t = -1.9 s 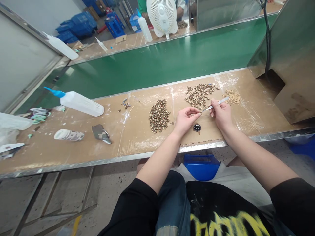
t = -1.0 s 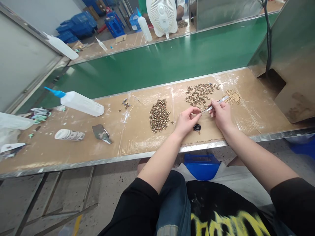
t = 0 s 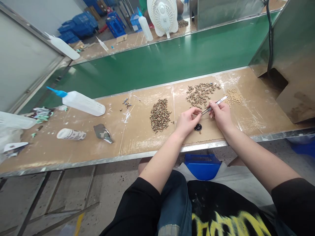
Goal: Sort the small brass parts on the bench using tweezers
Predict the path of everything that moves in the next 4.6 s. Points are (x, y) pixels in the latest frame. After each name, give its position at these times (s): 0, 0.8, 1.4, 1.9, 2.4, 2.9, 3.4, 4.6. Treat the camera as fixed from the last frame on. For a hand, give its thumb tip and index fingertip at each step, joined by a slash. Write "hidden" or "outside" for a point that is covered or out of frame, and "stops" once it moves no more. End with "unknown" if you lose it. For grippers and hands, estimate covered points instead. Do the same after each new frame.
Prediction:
metal tweezers: (215, 105) (214, 105) (213, 106) (213, 106) (213, 106) (213, 105) (217, 104) (223, 101)
left hand: (201, 115)/(202, 113) (201, 116)/(202, 114) (202, 116)/(204, 115) (202, 117)/(204, 116) (202, 117)/(204, 115) (202, 117)/(204, 115) (200, 113)/(200, 114) (203, 122)/(202, 122)
right hand: (208, 100)/(208, 108) (208, 100)/(207, 108) (206, 102)/(206, 109) (205, 102)/(205, 109) (204, 102)/(205, 109) (206, 102)/(205, 110) (213, 99)/(209, 106) (225, 92)/(218, 101)

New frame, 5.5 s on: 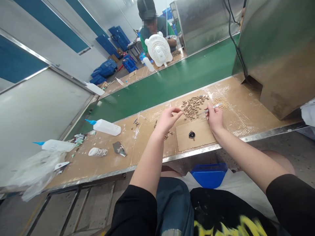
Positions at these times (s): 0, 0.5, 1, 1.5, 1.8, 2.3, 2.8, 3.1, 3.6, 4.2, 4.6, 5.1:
metal tweezers: (212, 108) (210, 109) (207, 112) (206, 112) (205, 110) (238, 105) (240, 108) (239, 108) (203, 103) (201, 109) (201, 108) (194, 116)
left hand: (182, 113)/(182, 112) (171, 134)/(172, 135) (176, 134)/(176, 134) (181, 115)/(183, 116) (178, 110)/(180, 109) (181, 113)/(185, 112) (185, 113)/(187, 112) (187, 114)/(187, 113) (188, 116)/(190, 115) (186, 109)/(190, 115) (183, 109)/(187, 114) (174, 107)/(177, 117)
right hand: (208, 103)/(206, 110) (206, 104)/(205, 112) (203, 105)/(204, 113) (200, 107)/(202, 114) (200, 106)/(201, 113) (231, 105)/(235, 105) (234, 107)/(237, 108) (233, 107)/(236, 109) (196, 101)/(197, 105) (194, 109)/(194, 112) (197, 106)/(197, 111) (188, 118)/(192, 120)

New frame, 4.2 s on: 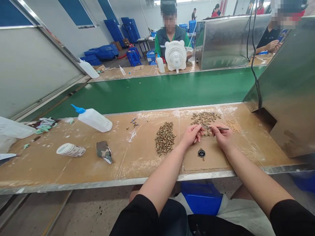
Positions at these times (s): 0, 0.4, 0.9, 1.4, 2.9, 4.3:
metal tweezers: (219, 128) (220, 127) (206, 132) (221, 124) (218, 126) (217, 124)
left hand: (203, 125)/(203, 131) (200, 124)/(200, 130) (192, 120)/(191, 131) (199, 125)/(195, 135) (207, 130)/(200, 139) (201, 124)/(196, 133)
right hand: (212, 127)/(209, 129) (217, 125)/(212, 129) (200, 133)/(202, 136) (215, 122)/(211, 125) (213, 125)/(208, 130) (212, 123)/(208, 127)

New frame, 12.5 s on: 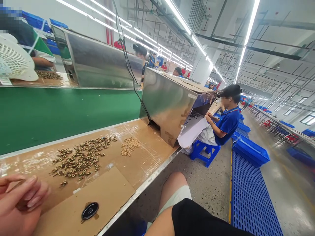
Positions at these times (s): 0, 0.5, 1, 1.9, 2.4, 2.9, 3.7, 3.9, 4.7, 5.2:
metal tweezers: hidden hidden hidden (142, 169) (141, 172) (113, 159) (111, 158) stops

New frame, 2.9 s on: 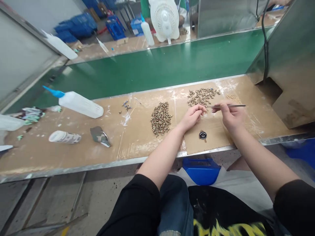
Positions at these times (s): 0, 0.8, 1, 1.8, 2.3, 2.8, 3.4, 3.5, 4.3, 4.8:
metal tweezers: (228, 106) (224, 105) (224, 104) (223, 106) (223, 105) (224, 105) (221, 106) (222, 106) (222, 105) (218, 107)
left hand: (203, 111)/(205, 112) (204, 105)/(202, 112) (205, 106)/(203, 113) (205, 107)/(202, 115) (205, 107)/(203, 115) (205, 107)/(204, 115) (205, 107)/(203, 115) (204, 106)/(203, 114) (205, 108)/(203, 116) (202, 105)/(198, 114)
right hand: (221, 106)/(214, 108) (218, 102)/(210, 106) (218, 102)/(210, 106) (218, 104)/(210, 108) (217, 104)/(211, 108) (217, 104)/(211, 109) (215, 105)/(209, 109) (215, 104)/(209, 108) (215, 105)/(209, 110) (208, 108)/(206, 107)

